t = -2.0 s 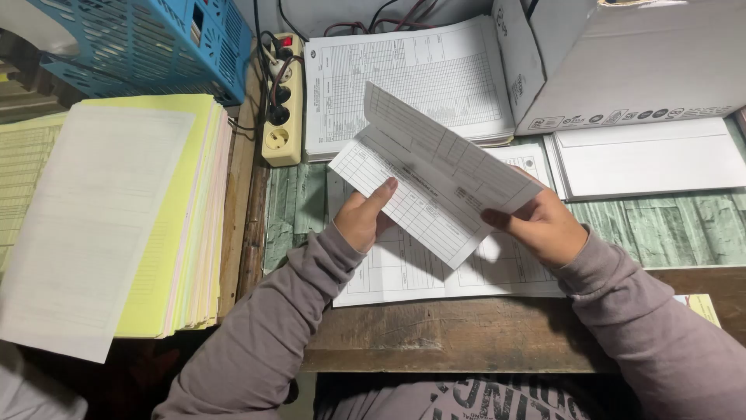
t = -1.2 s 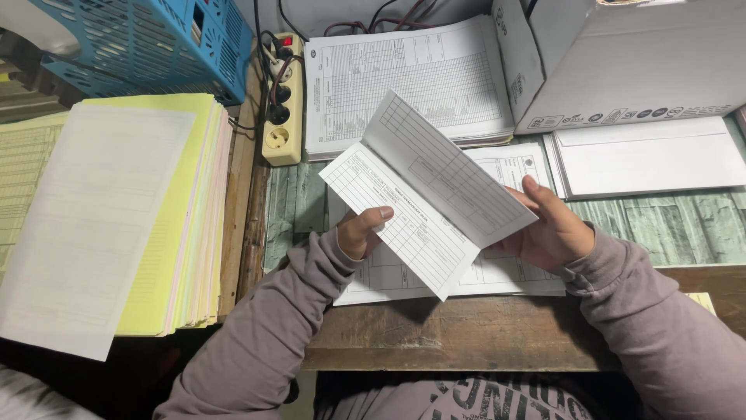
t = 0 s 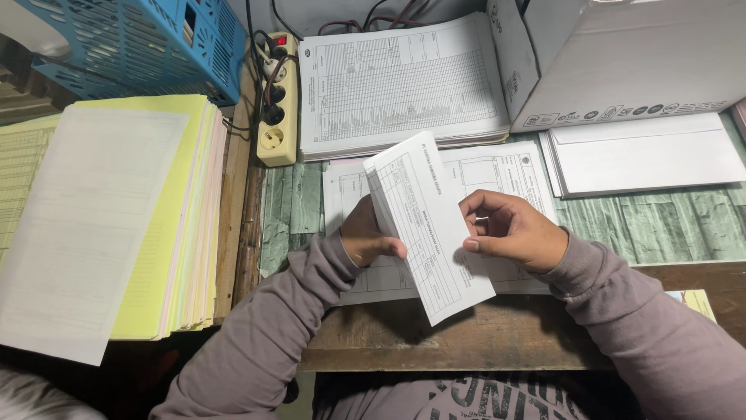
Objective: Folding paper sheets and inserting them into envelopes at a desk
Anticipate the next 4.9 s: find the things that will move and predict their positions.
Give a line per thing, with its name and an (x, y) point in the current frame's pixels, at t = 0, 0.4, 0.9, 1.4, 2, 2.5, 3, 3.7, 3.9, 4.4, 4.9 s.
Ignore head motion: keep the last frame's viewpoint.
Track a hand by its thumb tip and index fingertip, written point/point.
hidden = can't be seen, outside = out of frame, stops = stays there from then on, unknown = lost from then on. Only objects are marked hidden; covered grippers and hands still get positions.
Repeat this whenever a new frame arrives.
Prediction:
creased white form sheet: (429, 228) (429, 213) (424, 195) (430, 193) (435, 173) (443, 225) (439, 221) stops
left hand: (412, 257)/(424, 186) (412, 226)/(406, 195) (412, 201)/(398, 178) (403, 188)/(393, 172) (357, 173)/(326, 134) (362, 219)/(359, 175) (379, 217)/(352, 174) (401, 231)/(419, 198) (420, 246)/(425, 198) (410, 252)/(431, 194) (435, 250)/(404, 180)
right hand: (463, 242)/(459, 220) (469, 213)/(465, 208) (485, 195)/(480, 186) (494, 190)/(496, 188) (556, 165)/(572, 136) (545, 219)/(509, 197) (496, 225)/(511, 204) (465, 223)/(460, 195) (455, 230)/(447, 188) (454, 239)/(434, 195) (451, 229)/(458, 175)

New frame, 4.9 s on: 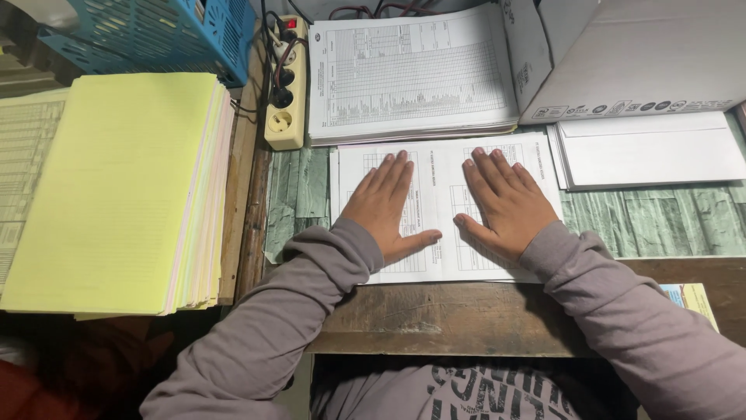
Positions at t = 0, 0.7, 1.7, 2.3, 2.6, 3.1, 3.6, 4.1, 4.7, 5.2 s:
creased white form sheet: (443, 210) (446, 211) (446, 213) (443, 213) (442, 214) (441, 220) (442, 225) (442, 243) (437, 233) (467, 143)
bundle of white printed forms: hidden hidden hidden (443, 213) (442, 214) (441, 220) (443, 225) (443, 244) (438, 233) (468, 138)
left hand: (441, 236)/(411, 167) (460, 262)/(450, 179) (450, 243)/(445, 178) (404, 182)/(373, 152) (408, 190)/(374, 150) (408, 192)/(374, 153) (411, 199)/(375, 162) (414, 213)/(375, 176) (378, 193)/(377, 183) (360, 155)/(350, 126)
right hand: (456, 218)/(465, 165) (448, 232)/(448, 174) (444, 231)/(445, 179) (488, 166)/(504, 138) (481, 170)/(502, 139) (477, 174)/(503, 145) (476, 180)/(506, 150) (474, 188)/(511, 164) (518, 179)/(550, 113) (581, 135)/(599, 116)

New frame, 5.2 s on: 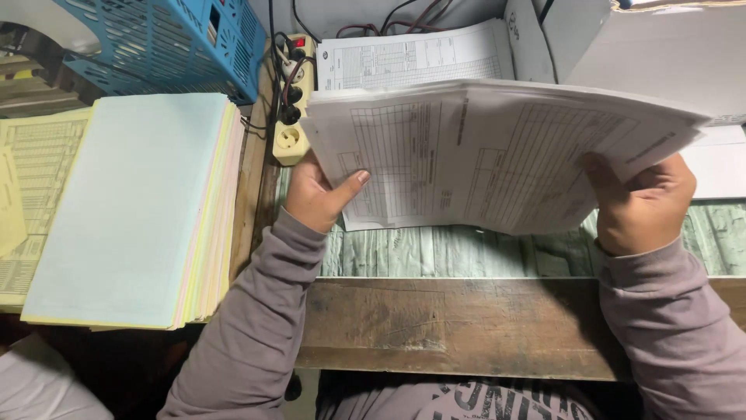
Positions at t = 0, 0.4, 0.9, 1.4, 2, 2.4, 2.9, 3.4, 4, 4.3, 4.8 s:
creased white form sheet: (472, 161) (474, 140) (473, 133) (474, 135) (452, 222) (451, 234) (464, 229) (475, 240) (475, 238) (476, 240) (469, 230)
bundle of white printed forms: (472, 157) (474, 136) (473, 129) (474, 131) (452, 222) (451, 234) (464, 229) (475, 240) (475, 238) (476, 240) (469, 230)
thick stack of grid-printed forms: (414, 64) (414, 64) (414, 64) (414, 64) (414, 64) (414, 64) (414, 64) (391, 55) (413, 38) (416, 25) (416, 31)
left hand: (364, 173)/(355, 144) (364, 170)/(347, 152) (380, 183)/(339, 154) (374, 181)/(366, 177) (366, 221)/(379, 196) (364, 227)/(324, 199) (419, 163)/(420, 105) (423, 151)/(410, 119) (421, 131)/(413, 102) (404, 104)/(423, 86) (404, 122)/(422, 112)
right hand: (588, 153)/(607, 134) (594, 164)/(637, 128) (580, 167)/(635, 138) (582, 161)/(612, 139) (542, 211)/(562, 162) (540, 225)/(562, 182) (553, 203)/(553, 192) (565, 217)/(573, 206) (562, 219)/(580, 209) (560, 219)/(577, 209) (557, 199)/(568, 199)

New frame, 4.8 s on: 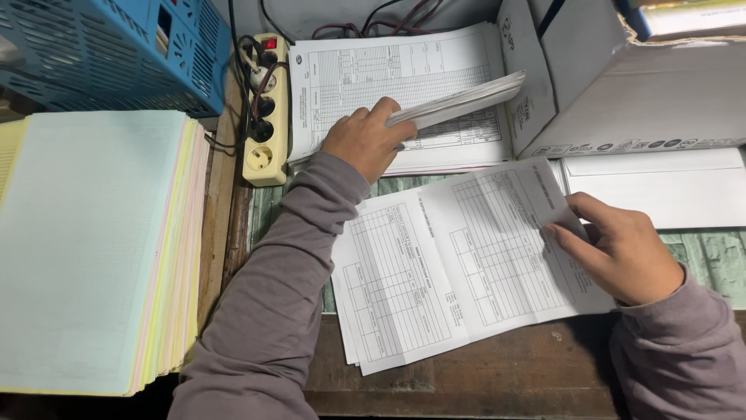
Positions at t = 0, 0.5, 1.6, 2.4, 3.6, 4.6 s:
creased white form sheet: (459, 264) (448, 241) (407, 195) (404, 198) (409, 184) (407, 159)
bundle of white printed forms: (459, 264) (448, 241) (407, 195) (404, 198) (409, 184) (407, 162)
thick stack of grid-printed forms: (403, 87) (398, 82) (378, 77) (382, 85) (389, 75) (381, 75)
left hand: (388, 142)/(408, 132) (372, 125)/(402, 117) (373, 96)/(394, 99) (372, 97)/(390, 105) (379, 99)/(395, 99) (368, 85)/(397, 84)
right hand: (553, 234)/(564, 234) (550, 212)/(549, 196) (463, 197)/(488, 119) (503, 254)/(484, 229) (455, 227)/(462, 211) (418, 206)/(421, 219)

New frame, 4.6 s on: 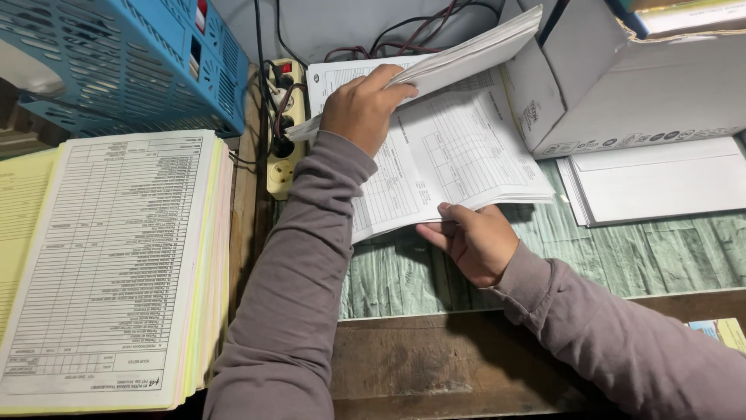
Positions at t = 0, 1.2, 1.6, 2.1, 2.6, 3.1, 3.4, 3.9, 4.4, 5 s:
creased white form sheet: (425, 161) (435, 111) (433, 112) hidden hidden hidden hidden hidden hidden hidden
bundle of white printed forms: (425, 163) (435, 117) (433, 118) hidden hidden hidden hidden hidden hidden hidden
thick stack of grid-printed forms: (420, 70) (433, 45) (431, 46) (437, 86) (434, 99) (420, 107) stops
left hand: (386, 93)/(414, 90) (382, 69)/(408, 65) (386, 72)/(408, 67) (418, 135)/(418, 141) (409, 153)/(431, 124) (409, 158)/(423, 119) (404, 161)/(423, 119) (411, 177)/(419, 135) (421, 177)/(428, 123) (445, 195)/(415, 130)
right hand: (438, 206)/(442, 217) (417, 152)/(435, 162) (420, 148)/(439, 152) (420, 153)/(411, 160) (427, 152)/(408, 163) (419, 169)/(407, 174) (423, 167)/(406, 168) (412, 188)/(404, 203) (448, 173)/(442, 152) (448, 188)/(453, 137)

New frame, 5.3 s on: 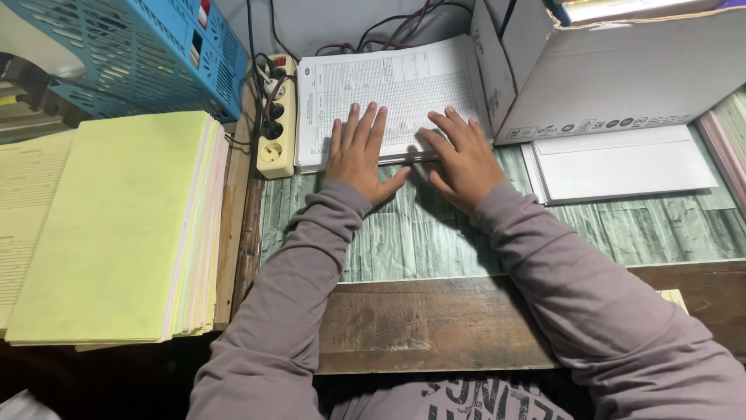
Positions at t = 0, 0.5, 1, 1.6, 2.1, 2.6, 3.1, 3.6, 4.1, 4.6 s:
white envelope: (621, 162) (621, 162) (511, 183) (451, 217) (420, 193) (413, 195) (416, 188) (408, 188) (409, 191) (409, 185)
left hand: (409, 170)/(385, 110) (425, 222)/(429, 215) (448, 241)/(452, 216) (431, 196)/(427, 172) (392, 178)/(387, 155) (393, 182)/(383, 154) (441, 223)/(370, 139) (429, 217)/(365, 137) (419, 214)/(368, 140) (418, 213)/(364, 134)
right hand: (430, 170)/(422, 130) (564, 219)/(575, 152) (515, 210)/(520, 194) (456, 220)/(460, 168) (457, 184)/(458, 151) (436, 192)/(428, 181) (436, 196)/(430, 187) (434, 203)/(418, 196) (440, 202)/(424, 189) (436, 207)/(421, 187)

